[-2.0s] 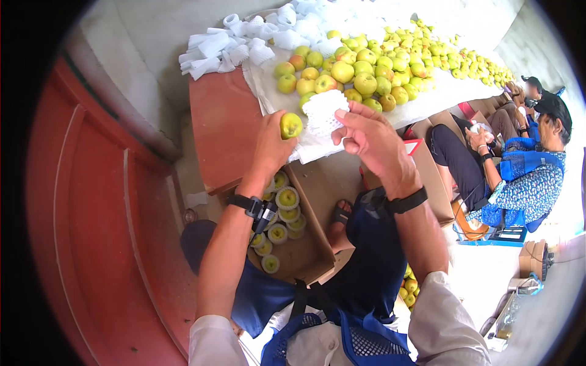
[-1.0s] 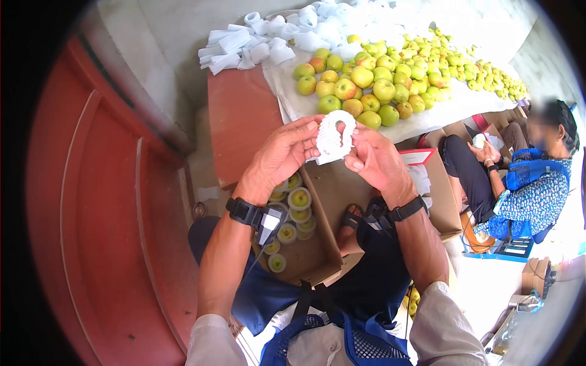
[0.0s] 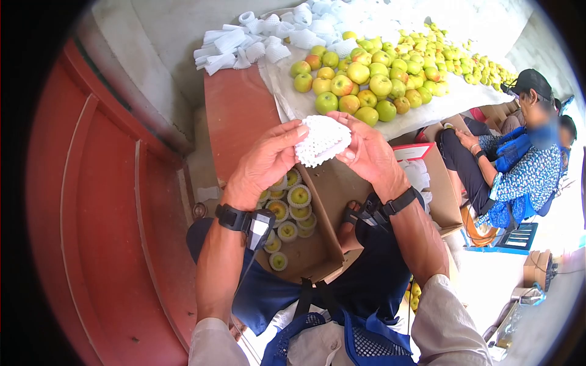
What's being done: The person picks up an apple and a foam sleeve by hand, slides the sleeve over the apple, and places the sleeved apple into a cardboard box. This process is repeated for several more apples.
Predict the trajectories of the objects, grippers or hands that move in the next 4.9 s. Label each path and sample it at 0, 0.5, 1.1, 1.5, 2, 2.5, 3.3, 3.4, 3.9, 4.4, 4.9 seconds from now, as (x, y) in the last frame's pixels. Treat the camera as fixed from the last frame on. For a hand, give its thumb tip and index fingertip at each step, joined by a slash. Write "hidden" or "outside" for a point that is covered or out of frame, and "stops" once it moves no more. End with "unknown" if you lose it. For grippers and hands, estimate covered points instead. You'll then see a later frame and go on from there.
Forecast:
yellow-green apple: hidden hidden hidden hidden (314, 133) (316, 133) (319, 133) (318, 132) (316, 134) (324, 135) (329, 135)
white foam net sleeve: (322, 140) (309, 127) (322, 124) (305, 144) (311, 139) (297, 128) (278, 110) (279, 111) (285, 113) (298, 120) (311, 129)
left hand: (302, 125)/(318, 124) (305, 133)/(304, 131) (300, 132)/(295, 118) (294, 138)/(292, 129) (275, 118)/(297, 114) (263, 107)/(296, 108) (257, 106)/(267, 100) (257, 108)/(266, 101) (262, 108)/(276, 101) (277, 113)/(293, 105) (287, 125)/(306, 123)
right hand: (346, 119)/(329, 115) (335, 125)/(326, 135) (345, 125)/(339, 122) (327, 142)/(321, 139) (336, 129)/(322, 127) (315, 111)/(301, 112) (317, 137)/(326, 120) (314, 143)/(323, 120) (315, 148)/(320, 119) (328, 146)/(325, 120) (334, 105)/(317, 116)

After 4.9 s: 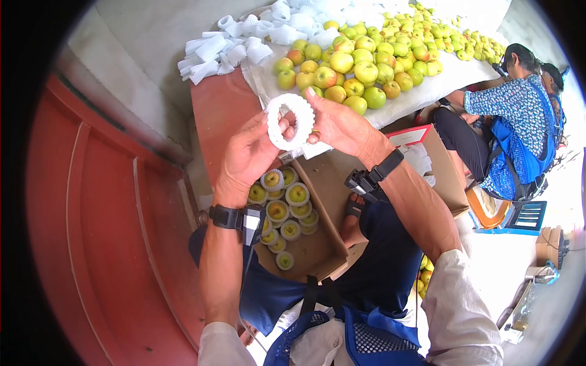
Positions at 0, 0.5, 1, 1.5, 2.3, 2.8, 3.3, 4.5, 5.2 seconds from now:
yellow-green apple: (306, 124) (304, 117) (304, 117) (304, 117) (304, 117) (304, 117) (288, 104) (265, 97) (277, 86)
white foam net sleeve: (289, 122) (308, 122) (315, 126) (304, 122) (295, 119) (294, 119) (294, 119) (291, 114) (290, 114)
left hand: (263, 120)/(282, 116) (288, 120)/(299, 117) (299, 120)/(299, 126) (287, 116)/(289, 120) (279, 118)/(282, 121) (277, 118)/(281, 120) (275, 119)/(280, 123) (268, 117)/(280, 118) (277, 107)/(285, 108)
right hand: (310, 93)/(295, 108) (321, 106)/(316, 108) (325, 117)/(325, 116) (313, 112)/(313, 114) (301, 107)/(302, 109) (301, 104)/(300, 107) (305, 104)/(301, 108) (300, 87)/(296, 95) (295, 90)/(295, 96)

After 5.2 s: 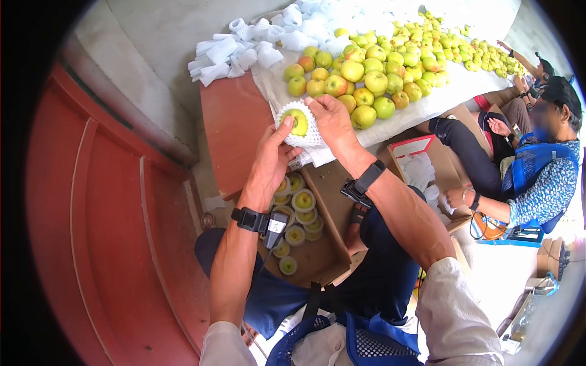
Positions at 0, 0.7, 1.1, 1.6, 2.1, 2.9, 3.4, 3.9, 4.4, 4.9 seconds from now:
yellow-green apple: (297, 124) (298, 129) (292, 125) (286, 133) (288, 139) (297, 143) (297, 142) (295, 143) (292, 136) (275, 137)
white foam net sleeve: (300, 125) (302, 129) (295, 125) (293, 129) (292, 132) (301, 138) (303, 138) (301, 139) (298, 134) (289, 133)
left hand: (288, 119)/(296, 119) (297, 126)/(303, 119) (288, 121)/(295, 119) (287, 128)/(295, 123) (290, 133)/(296, 123) (299, 146)/(294, 122) (298, 141)/(302, 123) (298, 141)/(304, 128) (289, 130)/(299, 125) (285, 130)/(296, 126)
right hand: (306, 101)/(306, 107) (321, 98)/(321, 102) (318, 100)/(325, 100) (311, 106)/(307, 118) (310, 108)/(306, 118) (311, 109)/(307, 117) (318, 103)/(321, 103) (321, 100)/(319, 104) (324, 101)/(328, 101) (322, 104)/(324, 104)

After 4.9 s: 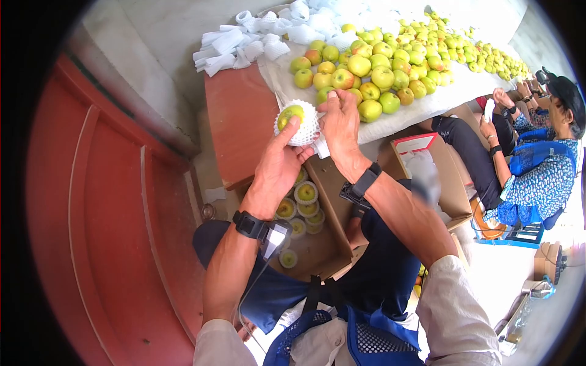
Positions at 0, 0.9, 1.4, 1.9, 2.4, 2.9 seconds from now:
yellow-green apple: (293, 120) (274, 116) (276, 117) (291, 141) (288, 171) (287, 225)
white foam net sleeve: (298, 123) (281, 117) (277, 119) (291, 143) (287, 176) (285, 228)
left hand: (295, 119)/(305, 116) (270, 112)/(283, 110) (277, 116)/(279, 109) (303, 146)/(291, 127) (307, 187)/(297, 157) (261, 159)/(245, 144)
right hand: (331, 95)/(333, 95) (299, 119)/(300, 123) (304, 128)/(304, 127) (309, 171)/(294, 116) (303, 185)/(279, 160) (293, 239)/(285, 214)

